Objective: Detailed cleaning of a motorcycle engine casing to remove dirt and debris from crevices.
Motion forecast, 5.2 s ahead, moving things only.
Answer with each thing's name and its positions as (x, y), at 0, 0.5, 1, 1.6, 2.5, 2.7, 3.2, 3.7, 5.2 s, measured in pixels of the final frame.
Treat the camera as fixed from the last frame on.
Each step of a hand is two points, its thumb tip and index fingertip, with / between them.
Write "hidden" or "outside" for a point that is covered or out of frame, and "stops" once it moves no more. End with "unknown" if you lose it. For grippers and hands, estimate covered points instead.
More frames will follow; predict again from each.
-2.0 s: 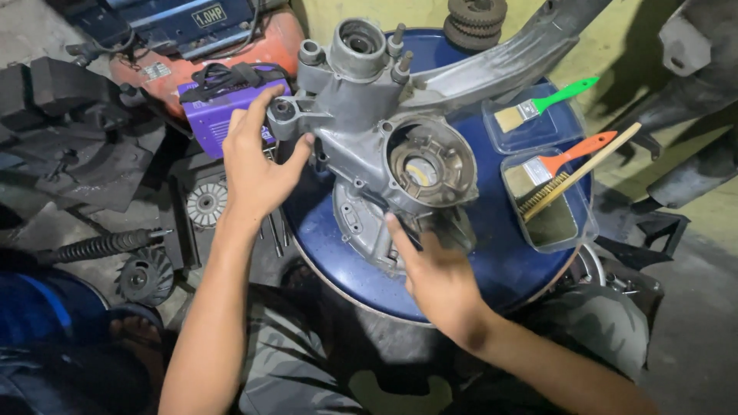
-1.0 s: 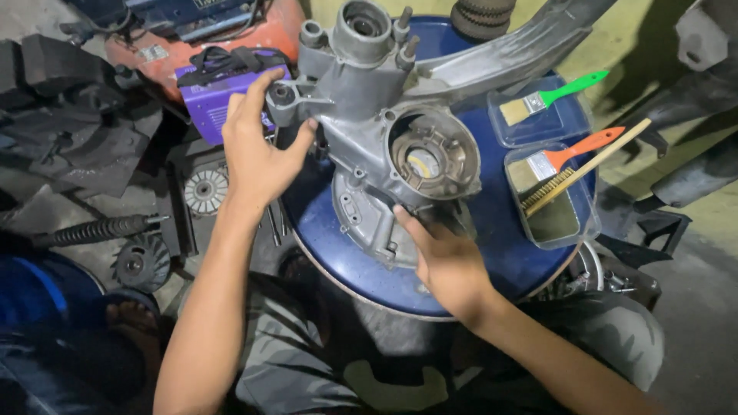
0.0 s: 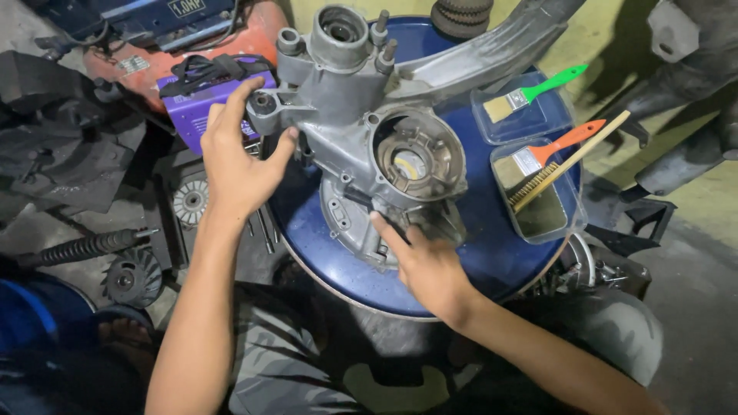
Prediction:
small black cleaning brush: (386, 218) (389, 221) (395, 216) (445, 236) (430, 204) (419, 226) (403, 217) (408, 217) (447, 229)
right hand: (407, 263)/(377, 218) (413, 253)/(379, 221) (416, 247)/(385, 221) (466, 260)/(432, 233) (459, 242)/(429, 218) (442, 260)/(409, 234) (434, 255)/(393, 228) (435, 254)/(398, 225) (467, 252)/(430, 236)

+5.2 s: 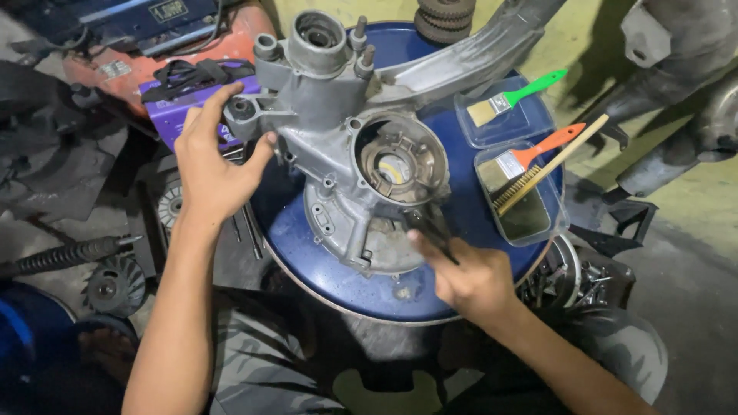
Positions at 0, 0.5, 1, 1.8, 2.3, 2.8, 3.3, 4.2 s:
grey metal engine casing: (352, 135) (355, 134) (348, 130) (343, 122) (362, 118) (394, 110) stops
small black cleaning brush: (430, 233) (426, 224) (422, 217) (581, 43) (605, 37) (646, 39) (623, 51) (563, 205)
left hand: (270, 138)/(238, 83) (264, 132)/(241, 84) (251, 111)/(237, 71) (328, 170)/(206, 59) (345, 160)/(237, 48) (376, 152)/(278, 48) (323, 134)/(285, 55) (300, 135)/(276, 64)
right hand: (450, 256)/(413, 239) (456, 247)/(420, 234) (423, 255)/(433, 224) (498, 67)/(575, 46) (526, 70)/(618, 53) (568, 63)/(649, 42) (559, 72)/(602, 60) (560, 208)/(582, 224)

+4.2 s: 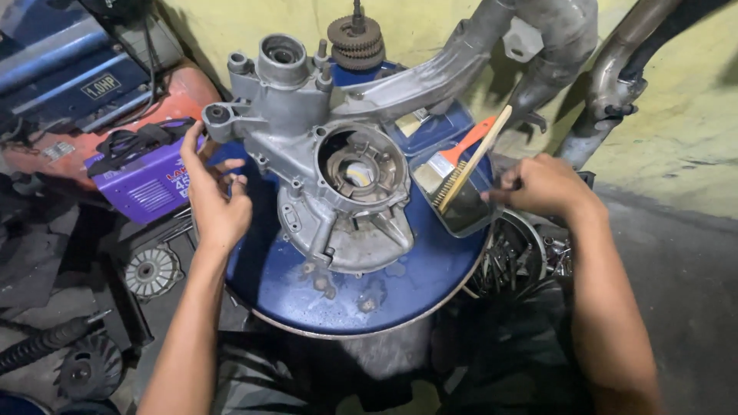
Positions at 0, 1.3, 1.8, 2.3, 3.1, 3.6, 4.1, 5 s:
small black cleaning brush: (490, 194) (502, 190) (376, 246) (340, 264) (332, 273) (337, 279) (338, 283) (330, 276)
left hand: (236, 181)/(195, 124) (266, 195)/(246, 173) (284, 195)/(254, 148) (294, 195)/(264, 144) (269, 168)/(209, 116) stops
right hand: (487, 197)/(511, 207) (499, 192)/(510, 194) (377, 253)/(358, 249) (363, 276)/(344, 263) (371, 298)/(332, 282) (377, 304)/(335, 285) (374, 312)/(335, 289) (344, 295)/(336, 278)

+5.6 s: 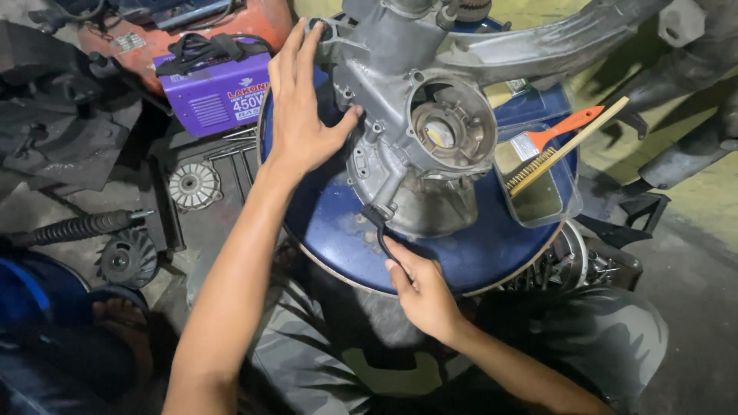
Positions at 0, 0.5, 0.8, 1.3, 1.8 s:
small black cleaning brush: (384, 240) (390, 239) (394, 228) (388, 235) (392, 216)
right hand: (391, 264)/(384, 236) (395, 259)/(384, 234) (402, 261)/(401, 232) (401, 256)/(388, 241) (412, 218)/(413, 230)

